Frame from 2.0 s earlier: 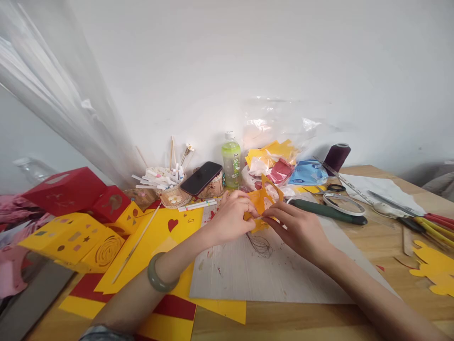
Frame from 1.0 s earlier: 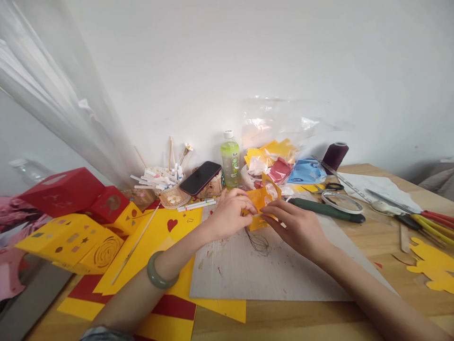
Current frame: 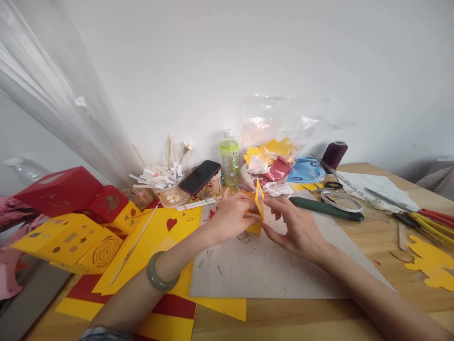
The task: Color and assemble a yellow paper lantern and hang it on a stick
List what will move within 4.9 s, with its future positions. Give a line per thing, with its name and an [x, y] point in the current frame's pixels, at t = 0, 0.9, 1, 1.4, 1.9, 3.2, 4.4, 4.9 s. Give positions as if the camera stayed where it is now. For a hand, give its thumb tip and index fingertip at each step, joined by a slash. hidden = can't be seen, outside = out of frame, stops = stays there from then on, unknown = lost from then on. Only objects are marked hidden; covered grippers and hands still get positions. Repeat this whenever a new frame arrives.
left hand: [257, 216]/[260, 219] [257, 217]/[252, 216] [257, 217]/[252, 216] [256, 216]/[251, 218] [255, 215]/[253, 218] [254, 214]/[256, 216] [254, 208]/[252, 216] [256, 206]/[257, 214]
right hand: [266, 222]/[261, 203] [261, 219]/[261, 225] [261, 219]/[261, 225] [261, 218]/[259, 223] [261, 216]/[265, 228] [261, 216]/[259, 222] [266, 216]/[259, 209] [267, 212]/[261, 206]

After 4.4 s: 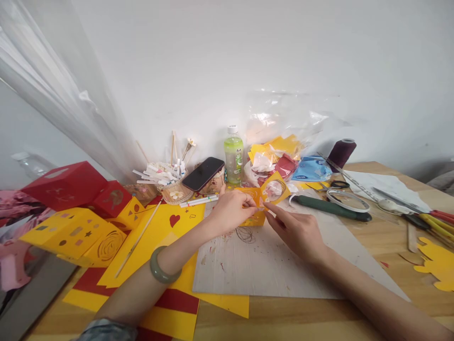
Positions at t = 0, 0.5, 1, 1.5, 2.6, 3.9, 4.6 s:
yellow paper cube lantern with hanging thread: [260, 203] [259, 204] [258, 204] [261, 203] [265, 218] [261, 216] [268, 211]
left hand: [259, 207]/[257, 215] [260, 205]/[261, 212] [261, 203]/[262, 208] [265, 207]/[266, 210] [265, 207]/[271, 208] [241, 209]/[245, 206] [246, 215]/[256, 210]
right hand: [270, 214]/[263, 207] [272, 211]/[266, 204] [272, 210]/[265, 203] [273, 208]/[270, 210] [300, 207]/[293, 214] [277, 222]/[272, 192] [287, 213]/[277, 206]

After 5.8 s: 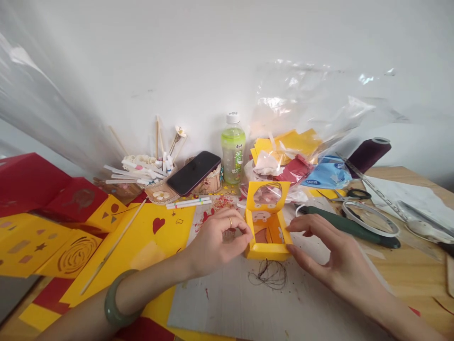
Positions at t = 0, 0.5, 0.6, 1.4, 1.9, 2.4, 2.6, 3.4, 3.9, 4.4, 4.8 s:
left hand: [248, 234]/[250, 242] [246, 239]/[258, 248] [246, 245]/[259, 248] [252, 249]/[258, 249] [252, 245]/[258, 247] [246, 240]/[251, 247] [250, 245]/[248, 239] [251, 245]/[258, 245] [253, 248]/[255, 250] [263, 257]/[256, 225] [254, 239]/[248, 228]
right hand: [290, 242]/[289, 232] [292, 239]/[288, 225] [292, 240]/[288, 219] [297, 228]/[292, 203] [295, 241]/[285, 235] [303, 249]/[285, 246] [305, 254]/[286, 246] [304, 258]/[286, 251] [306, 266]/[289, 256] [305, 263]/[287, 253] [304, 240]/[299, 242]

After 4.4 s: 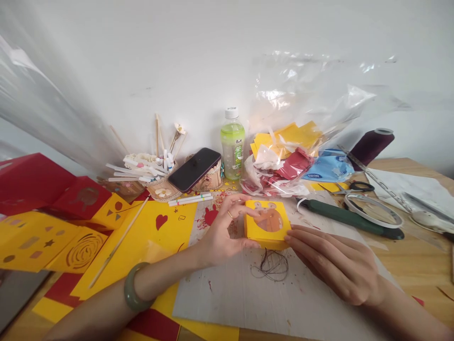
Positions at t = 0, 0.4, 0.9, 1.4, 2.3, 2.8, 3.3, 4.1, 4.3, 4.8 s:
yellow paper cube lantern with hanging thread: [267, 224] [273, 225] [276, 229] [281, 235] [279, 236] [279, 236] [278, 237] stops
left hand: [265, 249]/[258, 219] [256, 232]/[249, 221] [284, 273]/[258, 216] [278, 273]/[264, 216] [278, 274]/[262, 233] [275, 269]/[260, 231] [275, 266]/[260, 249] [274, 266]/[261, 247] [273, 265]/[264, 221] [273, 265]/[266, 227]
right hand: [307, 253]/[288, 245] [305, 232]/[300, 233] [290, 239]/[290, 244] [283, 261]/[276, 218] [277, 263]/[274, 230] [277, 262]/[271, 230] [277, 262]/[270, 232] [275, 264]/[268, 232] [275, 263]/[267, 232] [272, 268]/[267, 233]

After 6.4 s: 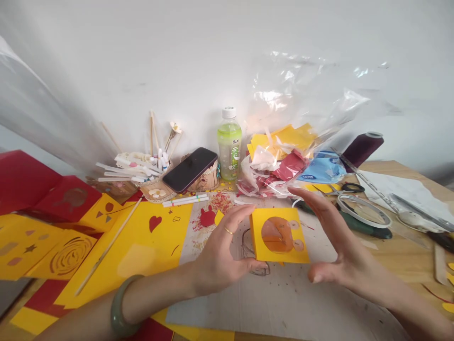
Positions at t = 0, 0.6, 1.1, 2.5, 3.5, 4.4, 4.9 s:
yellow paper cube lantern with hanging thread: [278, 236] [282, 237] [283, 237] [272, 196] [270, 206] [338, 264] [311, 272]
left hand: [267, 266]/[254, 208] [266, 266]/[260, 213] [272, 275]/[278, 230] [249, 219]/[260, 197] [271, 241]/[271, 188] [274, 256]/[269, 205] [371, 230]/[367, 221]
right hand: [304, 273]/[296, 193] [288, 261]/[288, 207] [287, 260]/[294, 196] [302, 204]/[286, 178] [340, 203]/[342, 221] [345, 152]/[404, 179] [345, 165]/[405, 197]

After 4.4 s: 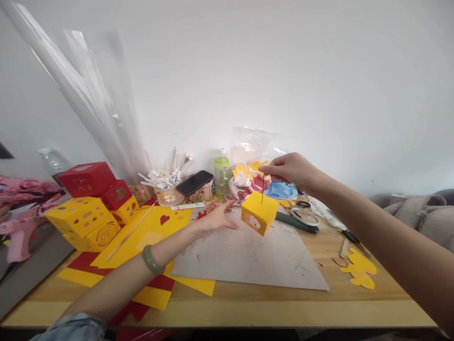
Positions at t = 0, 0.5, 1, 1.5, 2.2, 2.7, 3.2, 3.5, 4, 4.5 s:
yellow paper cube lantern with hanging thread: [258, 212] [249, 217] [263, 221] [264, 228] [252, 224] [250, 226] [247, 229] stops
left hand: [240, 227]/[241, 202] [266, 197]/[266, 195] [262, 194]/[260, 194] [260, 194]/[259, 197] [261, 205]/[260, 200] [258, 197]/[259, 197] [253, 190]/[255, 189] [253, 187]/[255, 186] [252, 180]/[254, 178] [257, 177]/[254, 177]
right hand: [257, 169]/[274, 179] [257, 174]/[272, 183] [288, 164]/[280, 171] [273, 255]/[284, 201] [270, 235]/[265, 214] [249, 201]/[247, 202] [249, 197]/[246, 199] [250, 193]/[246, 195] [249, 188]/[247, 193] [253, 182]/[250, 186]

